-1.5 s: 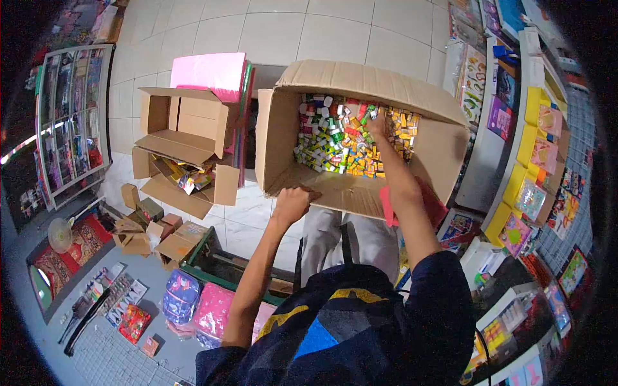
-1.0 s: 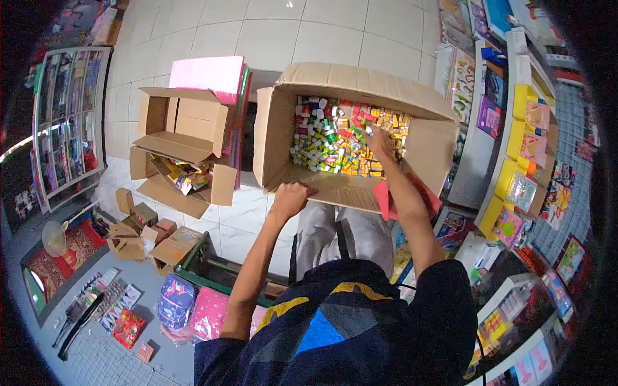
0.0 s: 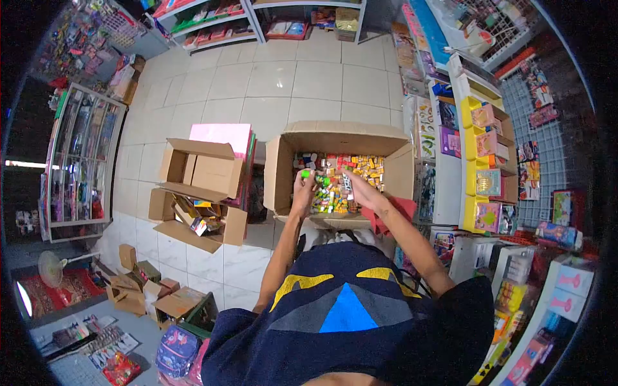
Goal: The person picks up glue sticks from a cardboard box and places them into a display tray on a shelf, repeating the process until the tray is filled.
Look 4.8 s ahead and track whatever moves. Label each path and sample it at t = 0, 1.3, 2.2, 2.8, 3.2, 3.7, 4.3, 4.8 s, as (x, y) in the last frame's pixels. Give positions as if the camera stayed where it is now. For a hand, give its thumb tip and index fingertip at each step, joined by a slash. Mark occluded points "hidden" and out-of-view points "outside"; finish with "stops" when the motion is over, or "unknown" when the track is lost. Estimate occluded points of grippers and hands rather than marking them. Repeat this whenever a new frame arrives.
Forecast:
green glue stick: (316, 178) (436, 262) (461, 340) (468, 341) (473, 339) (481, 335) (479, 340) (488, 342)
black-and-white patterned glue stick: (347, 182) (455, 258) (473, 324) (477, 319) (479, 320) (489, 320) (489, 328) (489, 326)
left hand: (311, 172)/(313, 171) (447, 259)/(447, 259) (467, 335)/(467, 332) (468, 333)/(472, 330) (470, 333)/(472, 331) (480, 333)/(480, 327) (480, 341)/(484, 337) (482, 338)/(485, 333)
right hand: (344, 171)/(334, 175) (438, 276)/(444, 271) (453, 345)/(460, 343) (465, 348)/(470, 346) (470, 348)/(475, 346) (471, 340)/(475, 339) (482, 345)/(486, 343) (489, 347)/(493, 346)

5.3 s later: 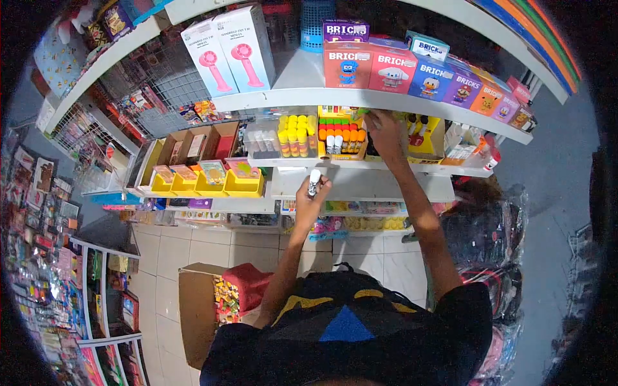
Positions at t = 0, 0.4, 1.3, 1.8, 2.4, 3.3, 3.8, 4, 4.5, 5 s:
black-and-white patterned glue stick: (314, 183) (309, 192) (321, 199) (325, 200) (326, 202) (327, 204) (324, 193) (332, 189) (344, 172) (347, 143)
left hand: (330, 184)/(326, 181) (324, 192)/(321, 191) (334, 201)/(331, 201) (339, 203)/(335, 203) (339, 204)/(335, 205) (339, 206)/(333, 210) (339, 197)/(333, 202) (339, 198)/(337, 193) (346, 191)/(336, 173) (301, 246)/(297, 240)
right hand: (365, 116)/(368, 108) (359, 116)/(364, 107) (356, 123)/(356, 118) (357, 121)/(362, 121) (357, 119)/(360, 120) (356, 125)/(361, 127) (335, 182)/(330, 171) (344, 183)/(339, 174) (356, 167)/(353, 156) (351, 148)/(348, 140)

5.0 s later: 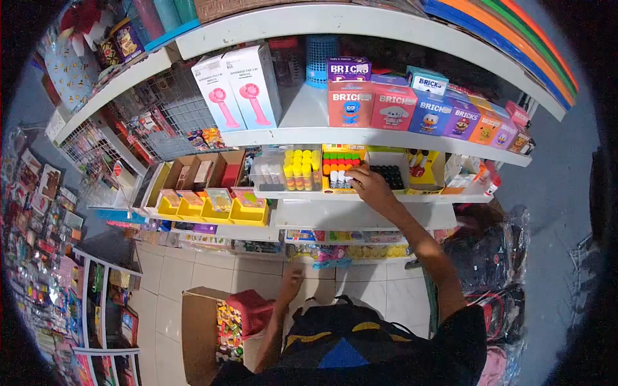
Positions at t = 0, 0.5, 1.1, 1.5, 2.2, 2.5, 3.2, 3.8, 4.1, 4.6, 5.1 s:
large cardboard box of glue sticks: (222, 333) (222, 333) (222, 333) (222, 333) (225, 341) (230, 334) (230, 341) stops
left hand: (304, 276)/(300, 270) (298, 308)/(293, 305) (294, 330)/(294, 333) (299, 366)/(299, 366) outside outside stops
right hand: (353, 183)/(351, 175) (351, 181)/(352, 176) (345, 190)/(346, 169) (319, 293)/(315, 290) (270, 280)/(273, 276) (233, 301)/(225, 289) (219, 329)/(215, 328) (250, 333)/(244, 326) (245, 342)/(243, 336) (244, 351)/(241, 348) (247, 353)/(243, 353)

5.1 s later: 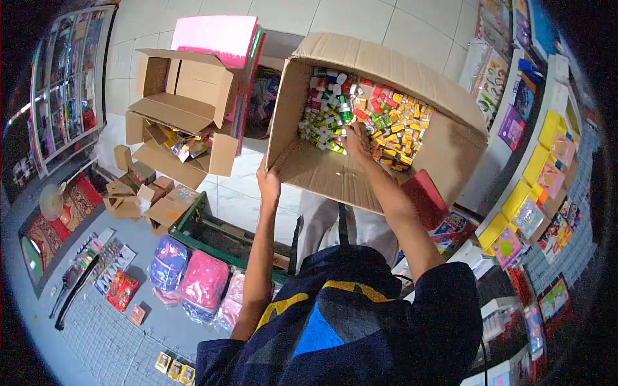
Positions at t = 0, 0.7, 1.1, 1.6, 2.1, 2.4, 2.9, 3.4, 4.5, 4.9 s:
white-capped yellow glue stick: hidden hidden hidden hidden (338, 137) (401, 186) (456, 296) (415, 351) (441, 365) (438, 368)
white-capped yellow glue stick: hidden hidden hidden hidden (322, 130) (372, 165) (457, 270) (428, 328) (420, 350) (419, 350)
large cardboard box of glue sticks: (369, 125) (368, 120) (368, 121) (368, 119) (383, 123) stops
left hand: (275, 168)/(276, 151) (274, 168)/(273, 148) (274, 168)/(272, 146) (273, 168)/(270, 146) (324, 155)/(322, 131) (373, 218)/(387, 179) (444, 291)/(456, 281) (420, 337)/(426, 332) (418, 352)/(423, 360) (417, 351)/(423, 361)
right hand: (345, 139)/(345, 128) (350, 141)/(355, 143) (357, 131)/(356, 122) (355, 133)/(359, 129) (336, 167)/(330, 151) (386, 227)/(411, 185) (446, 314)/(459, 302) (413, 354)/(422, 351) (439, 364)/(442, 365) (437, 368)/(440, 368)

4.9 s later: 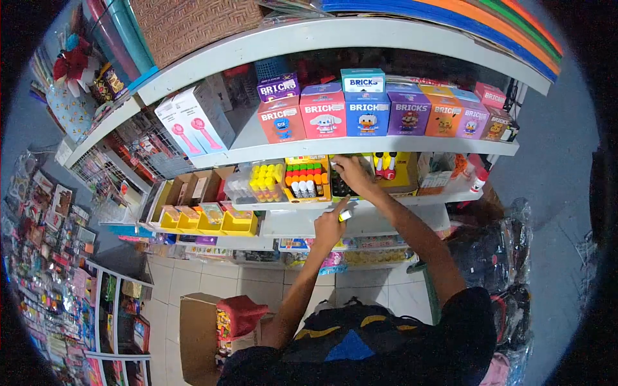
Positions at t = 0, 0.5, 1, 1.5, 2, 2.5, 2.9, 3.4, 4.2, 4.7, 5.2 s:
white-capped yellow glue stick: (344, 216) (342, 214) (351, 199) (345, 165) (341, 165) (339, 167) (340, 164) (340, 164) hidden hidden hidden
left hand: (342, 221)/(347, 196) (346, 214)/(341, 196) (360, 207)/(349, 197) (347, 210)/(348, 195) (343, 206)/(345, 199) (344, 203)/(346, 197) (343, 205)/(347, 197) (348, 202)/(347, 196) (276, 327)/(265, 319) (243, 383)/(224, 381) (238, 380)/(239, 379)
right hand: (337, 166)/(335, 161) (345, 170)/(342, 156) (354, 197)/(354, 188) (345, 166)/(345, 157) (341, 165)/(341, 158) (339, 161)/(340, 156) (348, 167)/(349, 159) (381, 207)/(381, 204) (338, 297)/(338, 296) (256, 310)/(260, 309) (227, 347)/(228, 344)

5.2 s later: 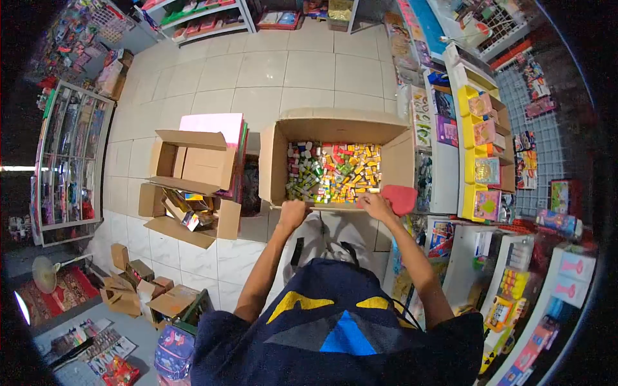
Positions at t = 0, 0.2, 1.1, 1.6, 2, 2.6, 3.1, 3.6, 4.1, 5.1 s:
white-capped yellow glue stick: hidden hidden (313, 181) (293, 170) (293, 180) (287, 174) (298, 156) (321, 145) (404, 186) (455, 338)
white-capped yellow glue stick: hidden hidden hidden hidden hidden (318, 172) (320, 152) (354, 162) (413, 191) (454, 348)
left hand: (308, 210)/(307, 208) (305, 210)/(309, 207) (315, 205)/(315, 194) (298, 170)/(293, 173) (297, 183)/(290, 179) (290, 177)/(285, 171) (302, 164)/(301, 153) (323, 156)/(325, 140) (401, 199)/(405, 182) (450, 341)/(457, 338)
right hand: (361, 203)/(362, 201) (359, 200)/(357, 199) (314, 182)/(315, 183) (309, 175)/(308, 173) (307, 179)/(307, 175) (318, 170)/(316, 167) (329, 158)/(325, 149) (363, 162)/(362, 150) (413, 196)/(422, 183) (454, 351)/(459, 348)

